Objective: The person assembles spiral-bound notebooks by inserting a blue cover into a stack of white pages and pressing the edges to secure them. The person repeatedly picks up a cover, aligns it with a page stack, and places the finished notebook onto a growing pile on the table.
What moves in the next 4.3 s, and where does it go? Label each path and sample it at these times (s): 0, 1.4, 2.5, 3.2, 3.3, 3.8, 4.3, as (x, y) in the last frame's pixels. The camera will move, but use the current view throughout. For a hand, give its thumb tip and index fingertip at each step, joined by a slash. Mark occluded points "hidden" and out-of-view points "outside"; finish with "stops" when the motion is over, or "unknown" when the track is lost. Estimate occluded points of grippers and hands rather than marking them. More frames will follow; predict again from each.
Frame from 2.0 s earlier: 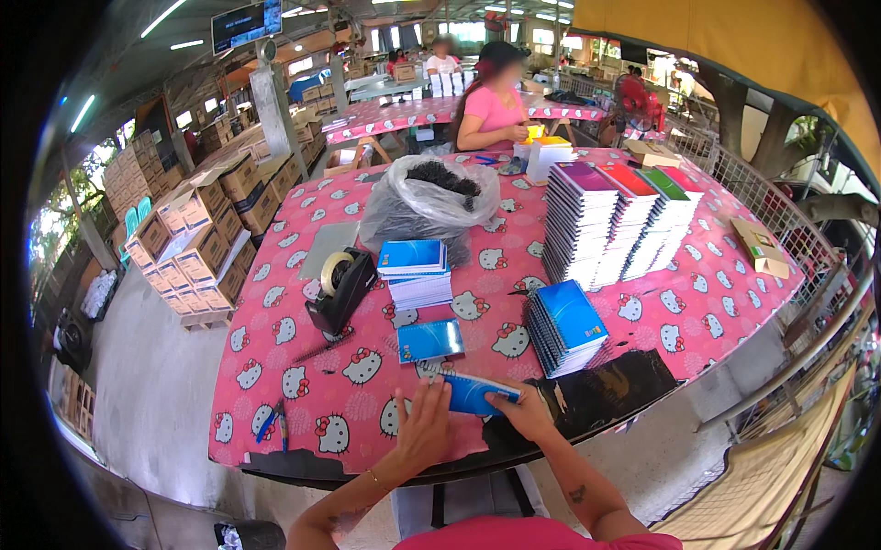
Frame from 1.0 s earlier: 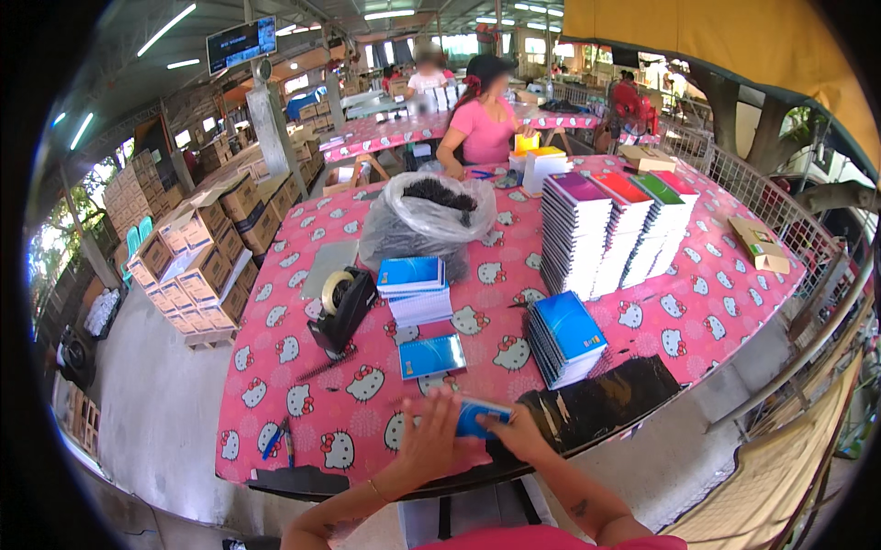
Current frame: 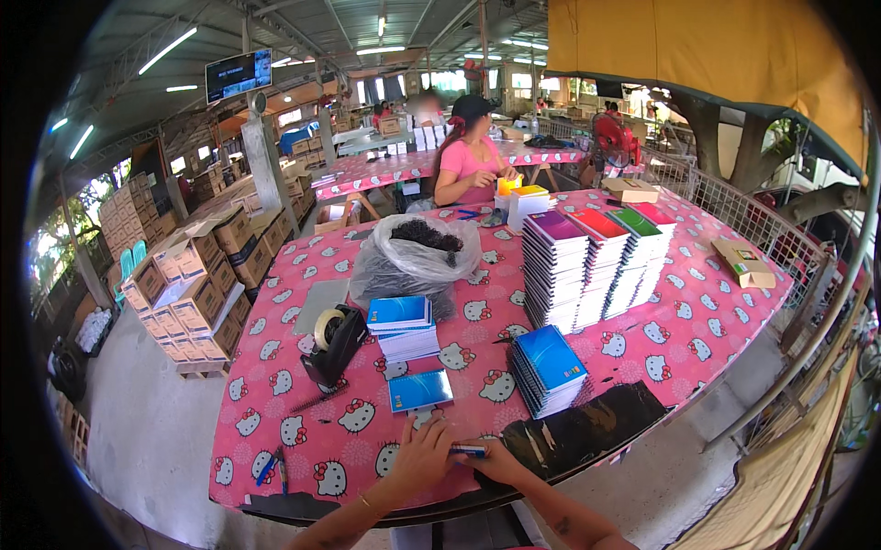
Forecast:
blue-covered notebook: (457, 451) (464, 451) (489, 393) (543, 348) (549, 353) stops
blue-covered notebook: (398, 311) (398, 311) (398, 311) (398, 311) (398, 311) (448, 395) (463, 438)
left hand: (463, 457)/(453, 429) (465, 451)/(461, 442) (496, 419)/(492, 397) (505, 327)/(501, 315) (476, 354)/(477, 343) (436, 410)/(434, 398) (333, 397)/(328, 391)
right hand: (460, 460)/(452, 448) (473, 455)/(467, 445) (490, 448)/(500, 398) (543, 361)/(548, 336) (535, 381)/(540, 355) (468, 419)/(474, 402) (481, 443)/(476, 428)

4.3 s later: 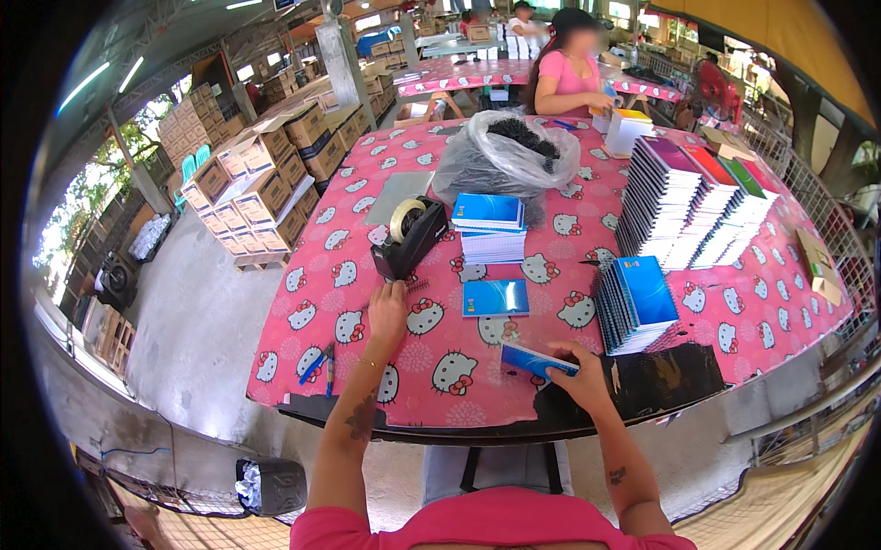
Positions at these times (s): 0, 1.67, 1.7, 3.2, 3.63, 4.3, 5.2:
blue-covered notebook: (538, 362) (533, 383) (533, 383) (536, 385) (535, 382) (524, 375) (522, 374)
black spiral binding coil: (402, 290) (452, 357) (452, 357) (478, 362) (481, 358) (475, 340) (517, 361)
left hand: (404, 292)/(400, 285) (504, 371)/(503, 355) (505, 370)/(503, 352) (531, 399)/(521, 362) (523, 384)/(522, 372) (534, 404)/(523, 353) (549, 404)/(549, 369)
right hand: (550, 371)/(550, 353) (539, 390)/(536, 372) (539, 389)/(536, 370) (532, 389)/(526, 374) (529, 393)/(524, 375) (526, 384)/(521, 372) (535, 382)/(530, 369)

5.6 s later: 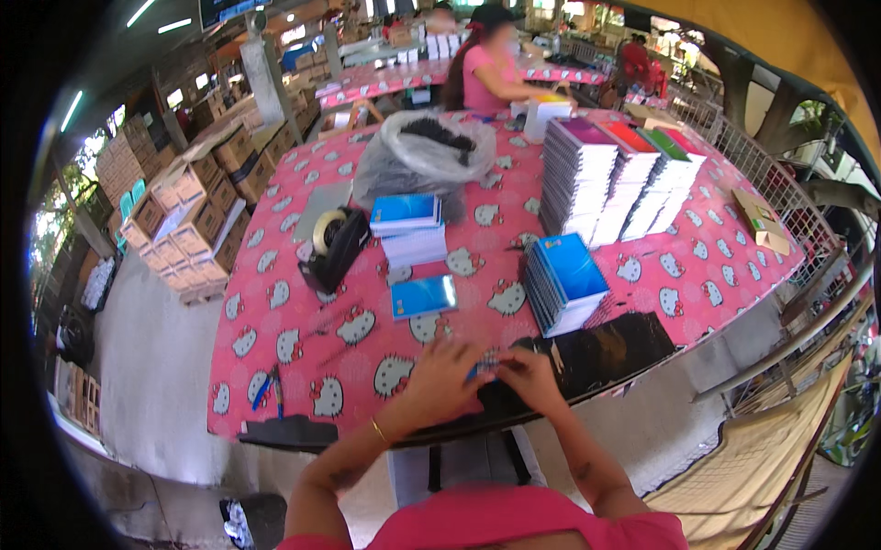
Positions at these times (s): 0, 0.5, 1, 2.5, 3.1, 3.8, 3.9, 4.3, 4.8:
blue-covered notebook: (471, 370) (467, 369) (465, 370) (554, 252) (572, 263) stops
blue-covered notebook: (403, 209) (403, 209) (403, 209) (403, 209) (403, 209) (470, 320) (477, 337) (468, 350) (467, 350)
black spiral binding coil: (343, 351) (343, 351) (343, 351) (343, 351) (343, 351) (343, 351) (343, 351) (343, 351) (392, 352)
left hand: (483, 366)/(480, 350) (412, 314)/(426, 328) (465, 361)/(465, 345) (521, 273)/(534, 254) (548, 287)/(561, 273) (452, 344)/(446, 327) (421, 340)/(404, 314) (445, 362)/(442, 325) (412, 354)/(413, 346)
right hand: (498, 371)/(496, 356) (508, 349)/(505, 338) (486, 368)/(483, 353) (602, 295)/(621, 272) (598, 296)/(606, 273) (493, 337)/(498, 319) (499, 344)/(500, 329) (476, 357)/(476, 342) (478, 356)/(473, 342)

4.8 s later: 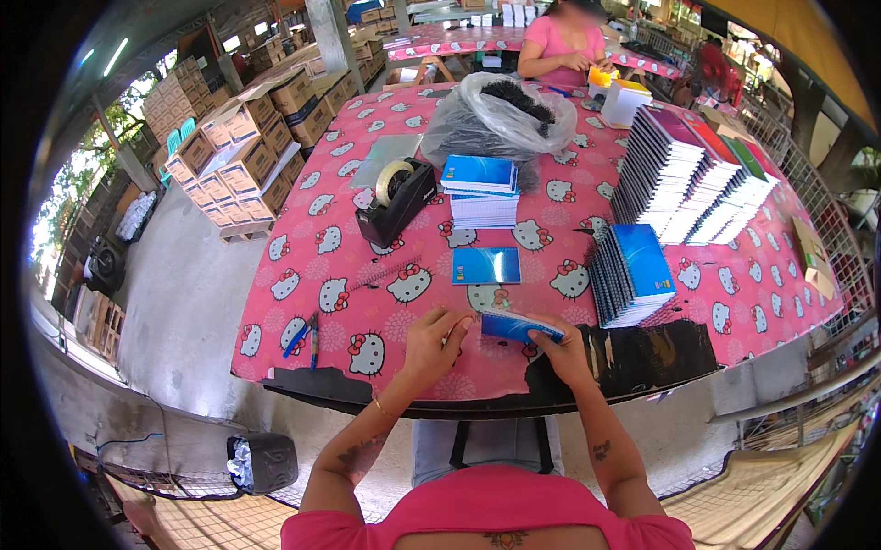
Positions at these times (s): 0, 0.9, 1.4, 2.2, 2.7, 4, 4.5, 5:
blue-covered notebook: (522, 327) (523, 343) (524, 345) (524, 342) (522, 344) (521, 342) (515, 335) (514, 333)
black spiral binding coil: (443, 318) (454, 327) (460, 324) (463, 313) (475, 317) hidden (508, 316) (515, 318)
left hand: (465, 323)/(467, 315) (485, 332)/(484, 320) (491, 339)/(495, 323) (503, 331)/(496, 296) (510, 354)/(498, 308) (532, 362)/(517, 308) (541, 376)/(526, 320) (547, 385)/(538, 328)
right hand: (530, 334)/(528, 319) (533, 346)/(529, 334) (536, 348)/(532, 336) (535, 344)/(533, 328) (529, 341)/(528, 323) (516, 350)/(512, 343) (525, 341)/(518, 330) (526, 341)/(520, 327)

